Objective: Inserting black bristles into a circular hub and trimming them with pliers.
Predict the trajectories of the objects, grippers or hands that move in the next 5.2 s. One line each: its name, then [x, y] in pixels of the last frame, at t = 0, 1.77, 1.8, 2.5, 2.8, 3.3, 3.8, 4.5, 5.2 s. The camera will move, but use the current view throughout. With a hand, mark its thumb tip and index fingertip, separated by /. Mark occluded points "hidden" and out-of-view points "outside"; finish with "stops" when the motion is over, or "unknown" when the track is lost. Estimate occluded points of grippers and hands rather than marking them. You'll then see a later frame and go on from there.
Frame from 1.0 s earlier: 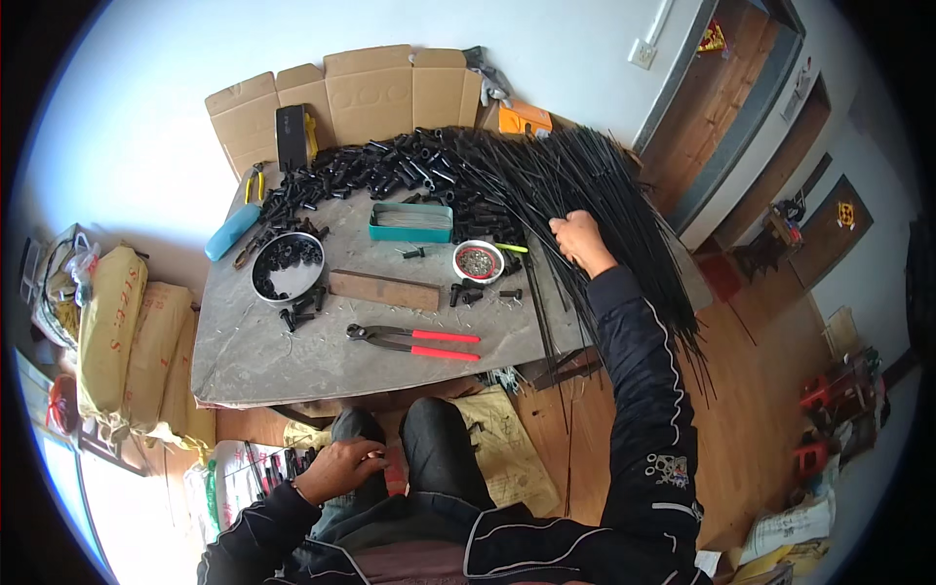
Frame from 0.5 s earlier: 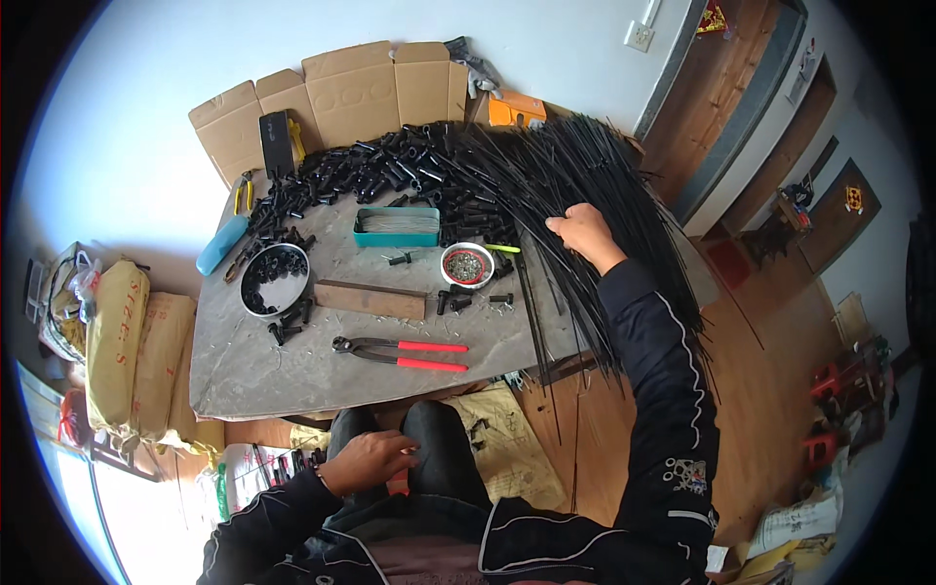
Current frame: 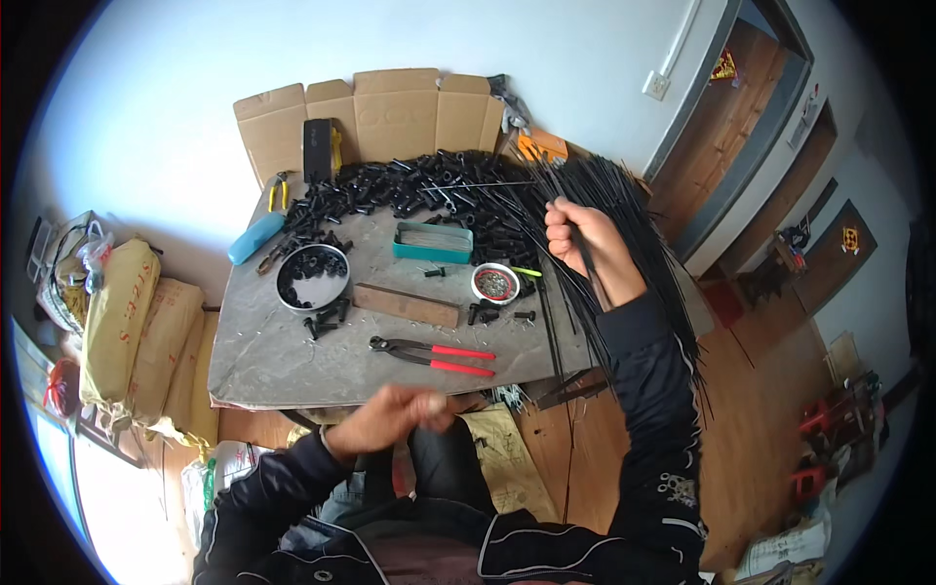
bundle of thin black rods: [579, 246] [354, 173] [356, 177] [353, 197] [365, 234] [385, 283] [351, 307] [389, 334] [381, 348]
red-handled pliers: [433, 355] [433, 355] [433, 355] [433, 372] [430, 371] [494, 352] stops
left hand: [437, 405]/[452, 408] [371, 143]/[391, 158] [368, 145]/[388, 159] [368, 188]/[393, 186] [377, 230]/[405, 234] [396, 302]/[431, 295] [361, 328]/[394, 334] [404, 386]/[419, 383] [383, 410]/[378, 324]
right hand: [552, 202]/[550, 209] [388, 300]/[386, 303] [389, 306]/[387, 309] [469, 366]/[473, 360] [450, 381]/[451, 359] [487, 282]/[463, 268] [385, 331]/[355, 337] [392, 282]/[369, 267] [369, 365]/[358, 366]

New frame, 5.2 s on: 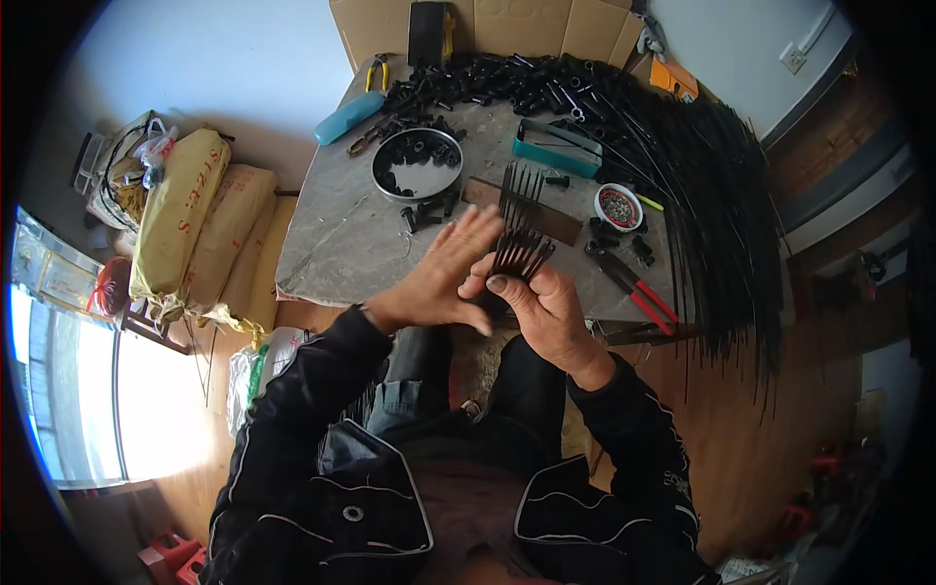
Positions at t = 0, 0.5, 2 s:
bundle of thin black rods: [512, 260] [506, 241] [515, 234]
left hand: [489, 328]/[503, 229] [531, 254]/[542, 238] [534, 259]/[547, 240]
right hand: [495, 278]/[479, 277] [566, 214]/[560, 203] [562, 145]/[570, 144]

